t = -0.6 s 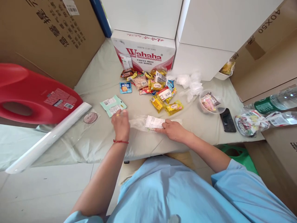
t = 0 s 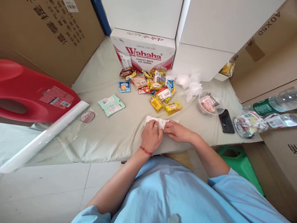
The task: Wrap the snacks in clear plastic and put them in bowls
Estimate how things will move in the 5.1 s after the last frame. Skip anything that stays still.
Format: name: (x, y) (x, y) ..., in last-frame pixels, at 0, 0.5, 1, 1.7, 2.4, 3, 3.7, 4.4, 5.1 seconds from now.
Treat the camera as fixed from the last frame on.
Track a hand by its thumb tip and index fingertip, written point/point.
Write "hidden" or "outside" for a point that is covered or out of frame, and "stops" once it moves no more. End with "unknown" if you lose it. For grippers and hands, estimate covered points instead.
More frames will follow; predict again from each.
white and green snack packet: (157, 122) (158, 123) (153, 121) (155, 118) (183, 116) (216, 103) stops
clear plastic wrap piece: (157, 123) (164, 125) (154, 121) (155, 118) (183, 116) (216, 103) stops
clear plastic wrap piece: (190, 96) (190, 96) (190, 96) (190, 96) (190, 96) (190, 96) (190, 92) (160, 131) (156, 123)
left hand: (160, 128)/(161, 123) (163, 136)/(165, 124) (152, 139)/(159, 130) (141, 127)/(141, 123) (159, 125)/(160, 124) (152, 134)/(154, 133) (153, 136)/(156, 136) (153, 126)/(152, 129) (139, 125)/(141, 127)
right hand: (167, 131)/(163, 133) (174, 123)/(175, 125) (155, 120)/(155, 120) (157, 120)/(155, 122) (190, 117)/(187, 113) (220, 104)/(221, 101) (190, 91)/(189, 89) (165, 125)/(167, 129) (173, 120)/(170, 121)

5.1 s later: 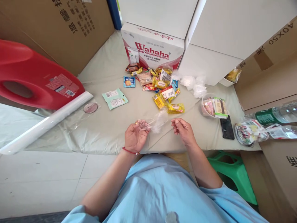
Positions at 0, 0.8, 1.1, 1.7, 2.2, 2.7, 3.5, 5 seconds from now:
clear plastic wrap piece: (158, 121) (141, 113) (147, 121) (159, 126) (165, 129) (152, 128) (145, 126) (156, 130)
left hand: (140, 122)/(142, 125) (132, 120)/(128, 121) (140, 131)/(134, 124) (150, 120)/(148, 121) (155, 124)/(152, 123) (139, 119)/(139, 126) (125, 115)/(135, 116) (148, 123)/(145, 113)
right hand: (174, 121)/(171, 121) (175, 119)/(174, 122) (156, 116)/(158, 116) (170, 125)/(169, 116) (176, 125)/(176, 119) (165, 124)/(165, 121) (161, 121)/(165, 117) (178, 132)/(179, 117)

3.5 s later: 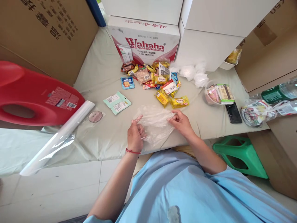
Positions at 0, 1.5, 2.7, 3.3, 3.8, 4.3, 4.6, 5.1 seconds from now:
clear plastic wrap piece: (155, 125) (166, 126) (167, 124) (167, 124) (167, 124) (157, 119) (156, 119) (159, 117)
red and white snack packet: (169, 87) (169, 87) (170, 88) (176, 108) (162, 126) (162, 126) (162, 126) (162, 121)
left hand: (133, 117)/(141, 116) (156, 120)/(150, 111) (155, 127)/(156, 120) (152, 128)/(153, 118) (147, 148)/(147, 137) (139, 128)/(141, 128) (127, 117)/(126, 113) (163, 127)/(166, 121)
right hand: (169, 117)/(172, 112) (189, 125)/(186, 110) (177, 83)/(178, 81) (181, 101)/(183, 105) (179, 143)/(178, 138) (178, 123)/(179, 126) (176, 114)/(177, 116) (175, 107)/(177, 108)

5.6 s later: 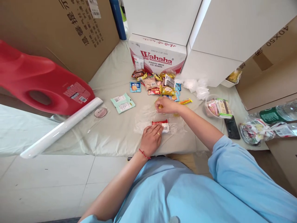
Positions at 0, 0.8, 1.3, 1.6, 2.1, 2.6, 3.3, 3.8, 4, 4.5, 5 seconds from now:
clear plastic wrap piece: (159, 121) (152, 125) (159, 128) (160, 129) (169, 126) (158, 124) (162, 119) (213, 100) (212, 101) (214, 103) (214, 99)
red and white snack packet: (161, 126) (156, 124) (160, 126) (159, 128) (160, 124) (158, 124) (161, 119) (213, 100) (212, 101) (214, 103) (214, 99)
left hand: (160, 134)/(164, 127) (156, 134)/(164, 130) (139, 117)/(137, 114) (145, 131)/(144, 130) (161, 135)/(165, 127) (161, 136)/(164, 130) (146, 137)/(148, 133) (145, 137)/(148, 133) stops
right hand: (157, 112)/(157, 111) (162, 130)/(154, 129) (159, 135)/(151, 135) (163, 135)/(157, 131) (178, 122)/(174, 119) (161, 123)/(158, 123) (162, 124)/(159, 120) (217, 97)/(216, 97) (216, 102)/(215, 100) (217, 102)/(213, 101) (211, 107)/(211, 104)

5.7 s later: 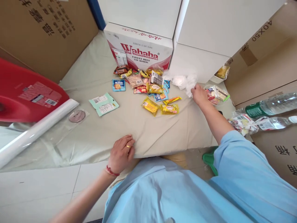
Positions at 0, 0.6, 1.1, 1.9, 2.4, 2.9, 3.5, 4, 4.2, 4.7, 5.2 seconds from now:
clear plastic wrap piece: (189, 92) (163, 134) (161, 141) (189, 122) (169, 124) (175, 129) (165, 128) (144, 123) (152, 130) (142, 135) (164, 132)
crumpled plastic wrap ball: (191, 86) (169, 115) (194, 93) (192, 90) stops
left hand: (131, 145)/(136, 143) (152, 136)/(151, 130) (160, 134)/(162, 132) (183, 123)/(179, 121) (161, 132)/(163, 133) (161, 141)/(161, 134) (152, 124)/(151, 128) (133, 126)/(133, 129) (144, 132)/(143, 134) (135, 130)/(125, 117) (157, 122)/(156, 121)
right hand: (192, 91)/(189, 91) (172, 116)/(174, 115) (194, 96)/(196, 99) (191, 124)/(192, 124) (185, 118)/(176, 122) (181, 118)/(180, 121) (184, 119)/(180, 119) (168, 119)/(166, 121) (156, 121)/(158, 116) (158, 126)/(155, 126) (169, 131)/(165, 128)

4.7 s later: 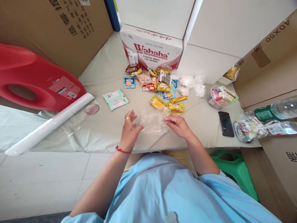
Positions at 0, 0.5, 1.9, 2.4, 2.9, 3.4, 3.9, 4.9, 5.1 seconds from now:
clear plastic wrap piece: (155, 122) (171, 124) (153, 129) (159, 128) (161, 128) (161, 128) (161, 128) (161, 128) (163, 123)
yellow snack packet: (157, 103) (157, 103) (157, 103) (157, 103) (157, 103) (166, 91) (161, 127) stops
left hand: (143, 124)/(134, 111) (164, 118)/(162, 118) unknown
right hand: (165, 121)/(162, 122) (175, 127)/(171, 125) (157, 136)/(155, 126) (165, 139)/(163, 129) (174, 98)/(173, 100) (171, 88)/(168, 87) (165, 125)/(161, 121) (175, 111)/(175, 110) (161, 111)/(162, 105)

